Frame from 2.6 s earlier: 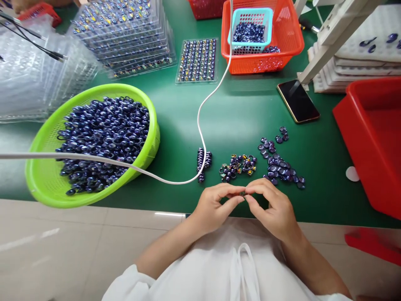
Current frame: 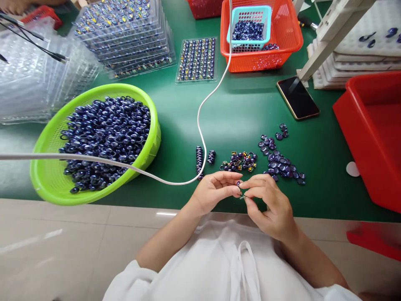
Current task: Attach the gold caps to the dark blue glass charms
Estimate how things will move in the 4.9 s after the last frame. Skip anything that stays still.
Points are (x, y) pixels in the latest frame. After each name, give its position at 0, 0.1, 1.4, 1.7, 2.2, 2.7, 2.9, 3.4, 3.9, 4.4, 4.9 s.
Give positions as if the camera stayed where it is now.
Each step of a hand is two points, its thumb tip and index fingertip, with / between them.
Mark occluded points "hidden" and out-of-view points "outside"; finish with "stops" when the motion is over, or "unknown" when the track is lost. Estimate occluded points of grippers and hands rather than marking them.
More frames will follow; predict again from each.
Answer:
dark blue ring charm with gold insert: (242, 196) (242, 197) (243, 188) (242, 189) (239, 188) (242, 187) (243, 189) (241, 191) (244, 194) (244, 192) (247, 191)
left hand: (242, 190)/(241, 178) (243, 192)/(242, 179) (243, 191)/(246, 184) (242, 191)/(248, 183) (241, 183)/(239, 180) (243, 186)/(244, 183) (241, 188)/(248, 184) (244, 188)/(244, 186) (247, 186)/(245, 183) (245, 190)/(248, 184) (244, 191)/(250, 185)
right hand: (249, 198)/(247, 200) (249, 199)/(247, 200) (245, 185)/(249, 190) (243, 185)/(249, 189) (248, 187)/(246, 179) (246, 192)/(244, 191) (249, 189)/(250, 192) (252, 190)/(246, 188) (253, 197)/(244, 194) (253, 193)/(246, 188) (251, 189)/(248, 186)

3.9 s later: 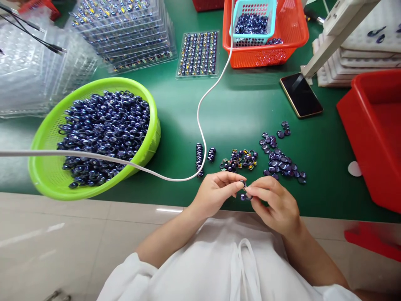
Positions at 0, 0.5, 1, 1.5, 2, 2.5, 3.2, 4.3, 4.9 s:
dark blue ring charm with gold insert: (244, 192) (244, 190) (247, 189) (247, 192) (251, 193) (244, 183) (243, 184) (245, 193) (245, 185)
dark blue oval cap: hidden hidden hidden hidden hidden (274, 178) (247, 182) (245, 189) (246, 183)
left hand: (247, 184)/(246, 181) (245, 188)/(248, 182) (244, 189)/(250, 183) (243, 191)/(250, 188) (246, 190)/(252, 188) (244, 182)/(244, 177) (245, 183)/(244, 177) (242, 190)/(247, 187) (247, 190)/(247, 185)
right hand: (253, 195)/(244, 192) (254, 191)/(246, 186) (251, 187)/(248, 184) (251, 188)/(248, 189) (276, 183)/(272, 181) (274, 178)/(277, 177) (251, 187)/(250, 183) (244, 188)/(240, 183) (251, 187)/(245, 180)

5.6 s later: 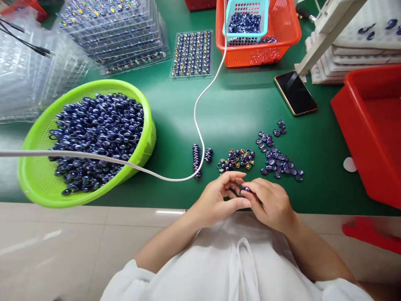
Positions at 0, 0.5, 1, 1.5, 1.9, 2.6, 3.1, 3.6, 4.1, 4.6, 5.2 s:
dark blue ring charm with gold insert: (246, 191) (243, 194) (181, 185) hidden hidden hidden hidden hidden hidden hidden hidden
dark blue ring charm with gold insert: hidden hidden (224, 187) (224, 187) (226, 184) (241, 188) (240, 197) (237, 197) (240, 192) (233, 197) (241, 187)
small dark blue bead piece: hidden hidden hidden hidden hidden hidden hidden hidden (206, 161) (230, 177) (238, 185)
left hand: (251, 203)/(247, 179) (253, 205)/(253, 189) (186, 188)/(182, 171) unknown
right hand: (247, 192)/(241, 190) (244, 198)/(241, 198) (237, 195)/(230, 173) (237, 189)/(230, 183) (232, 187)/(228, 186) (247, 192)/(243, 178) (243, 200)/(235, 194) (244, 196)/(240, 197) (247, 192)/(245, 194) (240, 199)/(236, 198) (247, 186)/(245, 189)

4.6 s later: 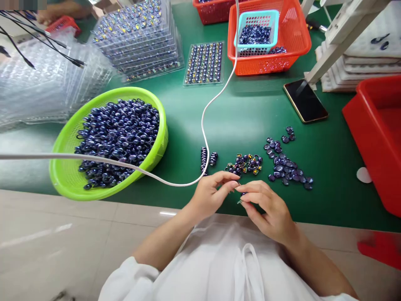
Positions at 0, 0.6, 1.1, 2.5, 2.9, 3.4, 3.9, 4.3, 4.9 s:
dark blue ring charm with gold insert: (241, 201) (248, 191) (245, 192) (244, 192) (248, 190) (246, 195) (252, 194) stops
small dark blue bead piece: (237, 181) (245, 189) (245, 191) hidden hidden hidden hidden hidden hidden
left hand: (234, 180)/(237, 178) (247, 194)/(248, 186) (246, 196)/(251, 189) (247, 189)/(246, 186) (250, 195)/(252, 187) (250, 190)/(249, 188) (252, 191)/(252, 186) (248, 192)/(253, 187) (246, 193)/(253, 188)
right hand: (247, 203)/(243, 202) (254, 191)/(253, 194) (248, 190)/(250, 195) (250, 198)/(243, 195) (252, 190)/(254, 193) (258, 199)/(245, 198) (261, 196)/(253, 189) (258, 194)/(249, 187) (254, 191)/(251, 190)

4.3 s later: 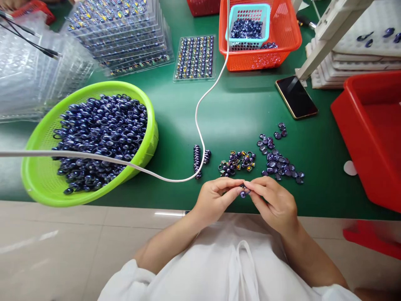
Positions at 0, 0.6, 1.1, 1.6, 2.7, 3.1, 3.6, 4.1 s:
dark blue oval cap: hidden hidden hidden (279, 176) (245, 182) (243, 181) (244, 184) (245, 189)
left hand: (242, 189)/(246, 184) (239, 190)/(247, 185) (241, 193)/(251, 190) (242, 185)/(244, 180) (243, 184)/(241, 179) (240, 183)/(242, 177) (240, 188)/(246, 182) (240, 192)/(249, 187)
right hand: (252, 191)/(243, 184) (248, 188)/(244, 187) (250, 191)/(248, 192) (281, 180)/(277, 175) (247, 187)/(247, 184) (246, 184)/(247, 181) (245, 187)/(242, 179) (246, 190)/(246, 189)

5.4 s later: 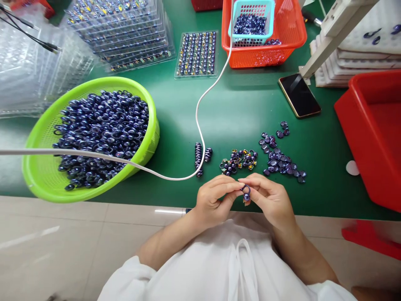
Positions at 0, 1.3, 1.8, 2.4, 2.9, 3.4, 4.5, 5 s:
dark blue ring charm with gold insert: (246, 193) (246, 193) (251, 191) (246, 196) (201, 193) hidden hidden hidden
dark blue ring charm with gold insert: hidden hidden hidden hidden hidden (248, 165) (250, 196) (243, 190)
left hand: (242, 192)/(249, 189) (247, 189)/(245, 190) (248, 200)/(247, 178) (253, 211)/(254, 193) (205, 202)/(207, 184) (138, 152)/(99, 128) (250, 201)/(249, 190) (245, 193)/(241, 184)
right hand: (247, 190)/(240, 183) (250, 190)/(247, 182) (249, 194)/(243, 188) (245, 200)/(241, 199) (239, 198)/(231, 177) (251, 167)/(248, 165) (260, 202)/(249, 190) (249, 196)/(245, 193)

